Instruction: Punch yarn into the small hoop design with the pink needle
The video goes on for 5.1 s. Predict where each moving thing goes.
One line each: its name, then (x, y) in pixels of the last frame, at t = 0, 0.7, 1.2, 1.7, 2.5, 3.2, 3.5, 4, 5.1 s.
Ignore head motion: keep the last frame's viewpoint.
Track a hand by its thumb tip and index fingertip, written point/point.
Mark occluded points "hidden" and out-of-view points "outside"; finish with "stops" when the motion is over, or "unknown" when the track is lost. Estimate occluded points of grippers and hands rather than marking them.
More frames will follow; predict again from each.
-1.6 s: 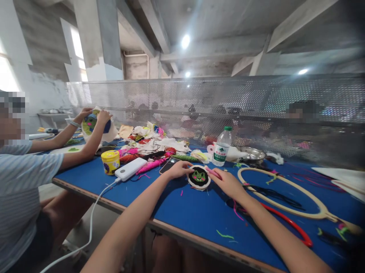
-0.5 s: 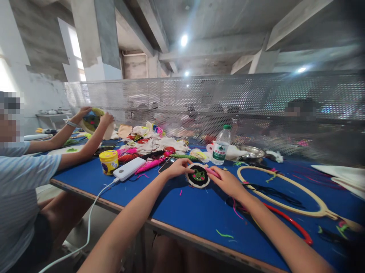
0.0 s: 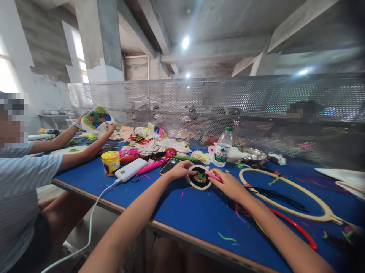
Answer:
small hoop with green and black design: (199, 177) (197, 178) (198, 180) (194, 184) (198, 189) (201, 191) (203, 182) (200, 172) (191, 162)
pink punch needle: (213, 176) (211, 176) (231, 169) (232, 176) (226, 178) hidden hidden hidden hidden
black yarn strand: hidden hidden (214, 176) (212, 174) (210, 174) (213, 174) (218, 173) (217, 173) (227, 176)
left hand: (199, 173)/(196, 171) (196, 173)/(198, 168) (198, 175)/(196, 176) (196, 174)/(190, 176) (201, 175)/(191, 181) (193, 202)/(204, 181) (197, 197)/(206, 173) (197, 182)/(203, 160) (197, 167)/(185, 159)
right hand: (209, 178)/(208, 175) (207, 178)/(208, 176) (233, 170)/(230, 172) (236, 176)/(236, 175) (227, 175)/(225, 178) (227, 174)/(224, 173) (227, 173)/(225, 173) (226, 174)/(224, 173) (237, 161)/(255, 145)

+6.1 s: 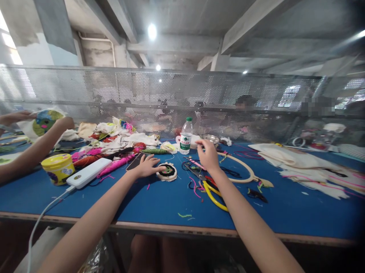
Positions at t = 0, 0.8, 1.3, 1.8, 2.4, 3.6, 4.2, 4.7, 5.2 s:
left hand: (164, 170)/(163, 164) (165, 174)/(162, 162) (164, 174)/(162, 163) (165, 174)/(163, 165) (165, 177)/(163, 163) (157, 153)/(162, 152) (156, 156)/(156, 153) (143, 147)/(144, 147) (143, 147)/(143, 146)
right hand: (199, 147)/(193, 145) (201, 170)/(198, 168) (192, 156)/(192, 160) (194, 161)/(197, 163) (190, 159)/(192, 161) (191, 149)/(192, 152) (191, 155)/(192, 154) (209, 143)/(207, 144) (223, 141)/(222, 138)

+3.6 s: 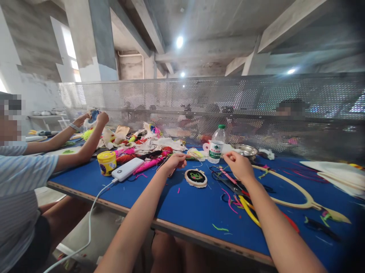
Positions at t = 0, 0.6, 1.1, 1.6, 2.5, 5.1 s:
black yarn strand: (213, 168) (214, 169) (214, 169) (215, 170) (200, 162) (211, 171)
left hand: (187, 157)/(191, 157) (185, 160)/(184, 157) (172, 150)/(172, 150) (173, 150)/(171, 149) (188, 158)/(189, 153) (168, 148)/(169, 147)
right hand: (224, 157)/(225, 160) (223, 164)/(224, 162) (245, 152)/(243, 154) (266, 152)/(265, 148) unknown

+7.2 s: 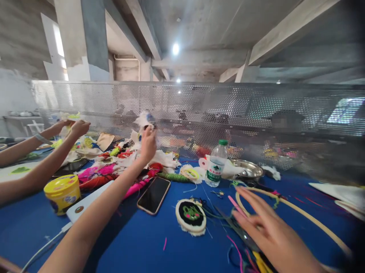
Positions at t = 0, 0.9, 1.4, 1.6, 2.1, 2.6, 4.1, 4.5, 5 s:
white fabric with blue and grey embroidery: (146, 124) (207, 225) (203, 228) (222, 226) (224, 227) (197, 252) (200, 243) stops
left hand: (153, 139)/(158, 132) (178, 177)/(180, 179) (181, 179)/(183, 182) (189, 192)/(190, 192) (189, 193)/(187, 196) (185, 186)/(186, 187) (178, 175)/(176, 190) (177, 174)/(168, 189) (177, 174)/(165, 188)
right hand: (227, 212)/(226, 185) (212, 198)/(207, 187) (210, 200)/(207, 188) (224, 188)/(222, 183) (225, 189)/(220, 186) (204, 216)/(199, 201) (208, 194)/(200, 189) stops

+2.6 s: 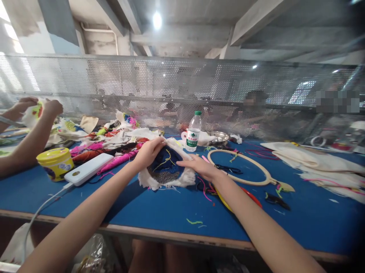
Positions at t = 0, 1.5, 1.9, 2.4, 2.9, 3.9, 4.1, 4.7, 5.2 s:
white fabric with blue and grey embroidery: (168, 165) (170, 161) (169, 160) (169, 160) (174, 160) (173, 157) (173, 157) (173, 160) (178, 167)
short pale yellow yarn strand: (168, 159) (168, 159) (168, 159) (168, 159) (174, 154) (127, 142) hidden hidden hidden
left hand: (165, 144)/(167, 146) (159, 135)/(159, 149) (158, 136)/(152, 149) (158, 136)/(150, 148) (166, 153)/(171, 153) (132, 134)/(129, 137) (139, 132)/(142, 139) (159, 163)/(164, 154) (161, 168)/(169, 161)
right hand: (179, 161)/(176, 155) (183, 149)/(177, 147) (184, 149)/(176, 146) (183, 150)/(176, 147) (185, 148)/(178, 147) (189, 147)/(183, 144) (189, 146)/(183, 143) (183, 153)/(182, 151) (186, 148)/(182, 148)

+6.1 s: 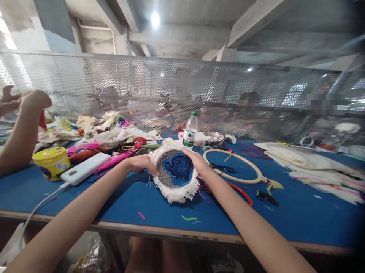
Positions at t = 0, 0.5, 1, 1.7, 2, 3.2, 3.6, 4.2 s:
white fabric with blue and grey embroidery: (175, 170) (176, 170) (173, 168) (177, 171) (177, 172) (175, 165) (171, 163) (168, 147)
left hand: (158, 177)/(169, 165) (158, 178)/(167, 168) (159, 173)/(165, 166) (168, 172)/(181, 151) (164, 165)/(174, 158) (167, 166)/(165, 161) (162, 162)/(159, 157) (160, 145)/(162, 141)
right hand: (181, 149)/(177, 151) (182, 147)/(177, 150) (182, 147)/(173, 153) (181, 147)/(172, 150) (178, 149)/(173, 152) (171, 164)/(169, 159) (176, 159)/(175, 155) (178, 153)/(178, 148)

